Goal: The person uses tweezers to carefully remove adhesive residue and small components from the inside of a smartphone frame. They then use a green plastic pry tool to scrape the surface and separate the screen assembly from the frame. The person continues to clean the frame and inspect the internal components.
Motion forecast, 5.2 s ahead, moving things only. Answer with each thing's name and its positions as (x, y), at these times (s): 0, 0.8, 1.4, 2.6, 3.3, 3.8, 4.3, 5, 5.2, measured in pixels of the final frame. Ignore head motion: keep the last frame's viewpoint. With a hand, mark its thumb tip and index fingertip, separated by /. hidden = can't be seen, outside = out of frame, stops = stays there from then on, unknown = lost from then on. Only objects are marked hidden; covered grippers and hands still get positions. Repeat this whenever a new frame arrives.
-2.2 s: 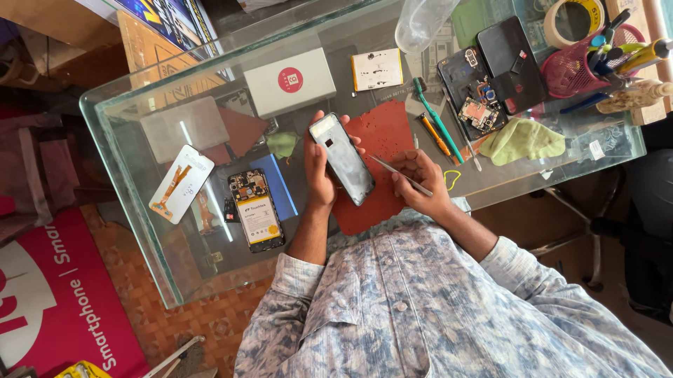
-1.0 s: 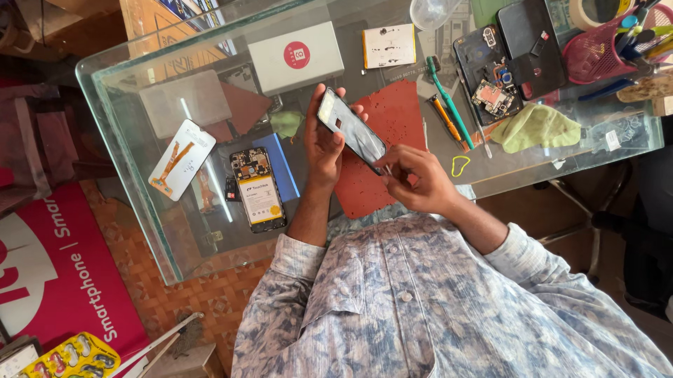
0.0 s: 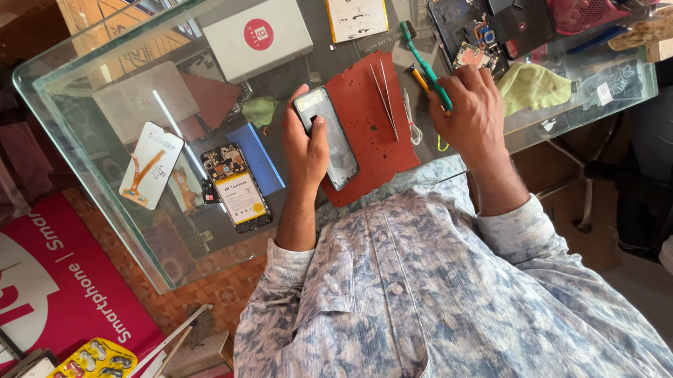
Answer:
smartphone frame: (329, 138) (339, 142) stops
green toothbrush: (427, 68) (409, 74) (420, 62) (312, 118) (326, 100) (315, 111) (312, 115) (322, 98) (322, 96)
left hand: (318, 119)/(306, 89) (328, 121)/(320, 92) stops
right hand: (433, 95)/(439, 84) (430, 72)/(434, 68) (429, 67)/(436, 58) (356, 139)/(325, 107) (357, 131)/(343, 96) (358, 142)/(330, 109) (358, 142)/(327, 113) (359, 128)/(336, 92) (366, 127)/(342, 90)

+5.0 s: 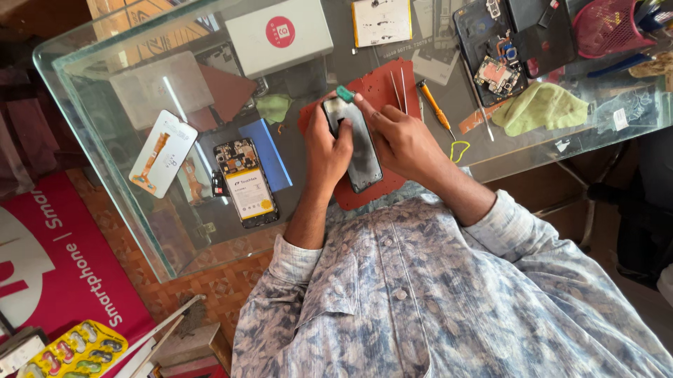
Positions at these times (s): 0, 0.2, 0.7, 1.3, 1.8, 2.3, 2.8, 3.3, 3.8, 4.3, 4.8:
smartphone frame: (355, 144) (355, 142) (353, 143) (352, 142) (350, 140) (349, 136) (354, 146) (345, 134) stops
green toothbrush: (350, 99) (351, 96) (335, 111) (342, 103) (359, 110) (373, 147) (396, 107) (408, 137) (421, 142) (379, 136) (374, 132)
left hand: (345, 120)/(336, 95) (344, 121)/(333, 94) (341, 117)/(333, 95) (341, 119)/(332, 94) (339, 119)/(329, 93) (335, 116)/(328, 91) (342, 132)/(336, 101) (328, 125)/(317, 86) (326, 127)/(305, 83) (320, 115)/(317, 89) (320, 115)/(318, 92)
right hand: (373, 131)/(355, 93) (380, 131)/(360, 93) (367, 142)/(341, 110) (371, 138)/(350, 99) (381, 144)/(368, 107) (407, 180)/(383, 142) (391, 121)/(390, 80) (410, 149)/(399, 114) (424, 151)/(414, 118) (409, 164)/(384, 133) (408, 160)/(379, 131)

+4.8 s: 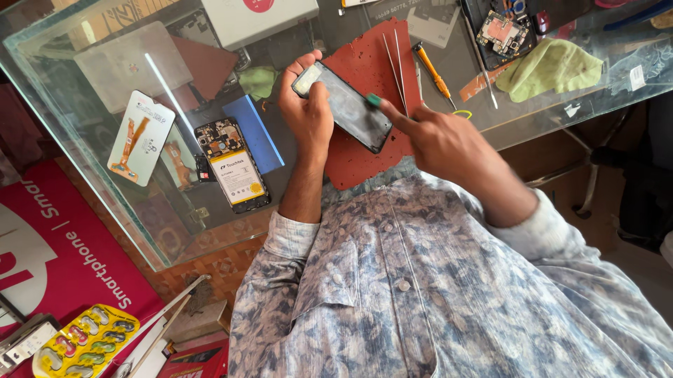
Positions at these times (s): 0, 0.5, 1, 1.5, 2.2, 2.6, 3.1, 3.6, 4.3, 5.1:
smartphone frame: (343, 106) (345, 106) (350, 119) (348, 120) (360, 137) (360, 134) (349, 129) (337, 118) (337, 118) (341, 123)
green toothbrush: (377, 103) (395, 108) (399, 106) (403, 126) (405, 121) (408, 118) (431, 111) (412, 115) (385, 110) (398, 105)
left hand: (317, 86)/(313, 59) (319, 84)/(317, 60) (330, 121)/(311, 93) (328, 124)/(310, 94) (342, 140)/(329, 112) (342, 136)/(326, 109) (329, 132)/(312, 103) (329, 127)/(305, 110) (330, 131)/(305, 113) (343, 133)/(308, 115)
right hand: (416, 134)/(382, 101) (405, 131)/(371, 95) (426, 148)/(406, 105) (434, 156)/(414, 111) (402, 130)/(414, 124) (404, 123)/(415, 115) (426, 114)/(432, 114) (417, 141)/(414, 99) (407, 154)/(395, 107) (419, 148)/(410, 101)

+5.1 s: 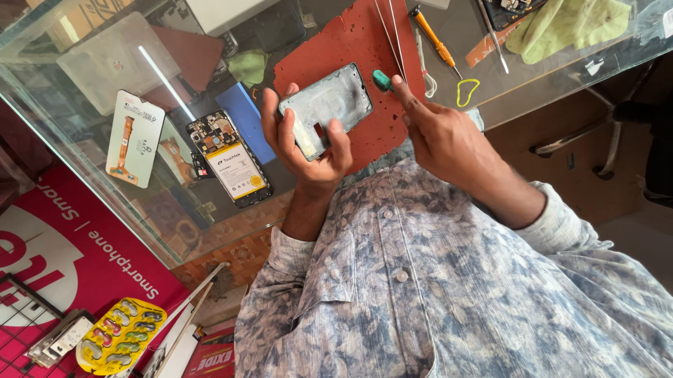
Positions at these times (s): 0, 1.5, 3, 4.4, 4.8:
smartphone frame: (325, 109) (334, 103) (340, 109) stops
metal tweezers: (392, 40) (445, 91) (414, 128) stops
green toothbrush: (386, 84) (467, 27) stops
left hand: (329, 120)/(288, 105) (361, 125)/(320, 111) (366, 130)/(329, 116) (365, 137)/(327, 124) (364, 135)/(321, 125)
right hand: (414, 127)/(400, 76) (426, 81)/(429, 64) (394, 112)/(399, 109) (390, 109)/(398, 107) (392, 106)/(399, 106)

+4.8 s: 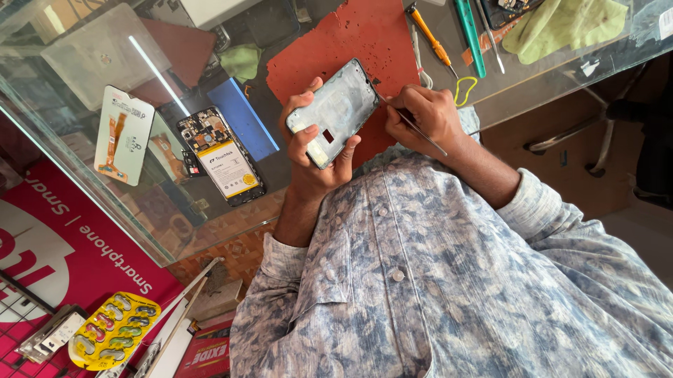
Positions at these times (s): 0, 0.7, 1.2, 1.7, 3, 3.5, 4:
smartphone frame: (333, 112) (336, 115) (352, 126) (353, 119) (328, 89) (366, 56) (363, 59)
metal tweezers: (414, 127) (429, 118) (416, 90) (394, 81) (429, 102) (477, 28) (466, 51)
left hand: (360, 137)/(316, 127) (362, 143)/(318, 132) (378, 162)/(357, 195) (380, 157)/(378, 192) (305, 119)/(271, 75) (332, 132)/(324, 103) (354, 139)/(348, 107)
right hand: (388, 105)/(396, 105) (399, 102)/(402, 101) (379, 81)/(387, 75) (376, 76)/(378, 66) (381, 81)/(392, 73) outside (415, 29)/(398, 27)

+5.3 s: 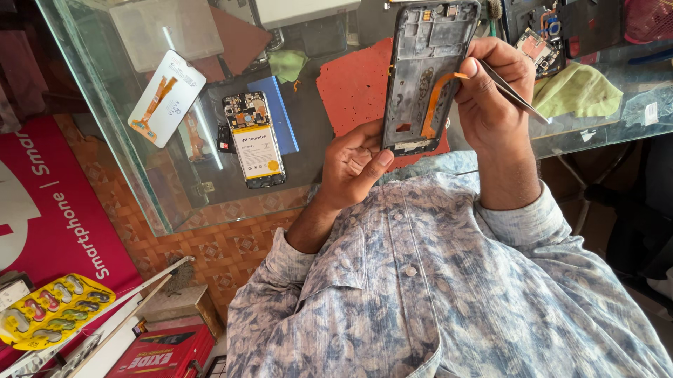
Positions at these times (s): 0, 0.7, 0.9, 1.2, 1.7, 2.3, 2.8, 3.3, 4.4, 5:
smartphone frame: (428, 79) (421, 75) (427, 80) (424, 87) (415, 91) (422, 90) (426, 100) (425, 104) (413, 113) (415, 118)
metal tweezers: (508, 90) (503, 100) (505, 102) (502, 108) (493, 98) (496, 102) (491, 107) (488, 112) (430, 130) (452, 132)
left hand: (387, 154)/(393, 122) (387, 146)/(392, 115) (390, 142)/(393, 110) (391, 111)/(372, 76) (370, 83)/(369, 68) (383, 99)/(382, 76) (402, 115)/(399, 92) (402, 112)/(399, 95) (392, 108)/(392, 95) (392, 108)/(393, 94)
right hand: (472, 64)/(462, 57) (462, 78)/(455, 65) (465, 78)/(459, 68) (463, 84)/(459, 75) (454, 84)/(444, 72) (457, 86)/(449, 74) (452, 91)/(445, 77) (449, 92)/(443, 85) (401, 114)/(406, 99) (420, 108)/(432, 82)

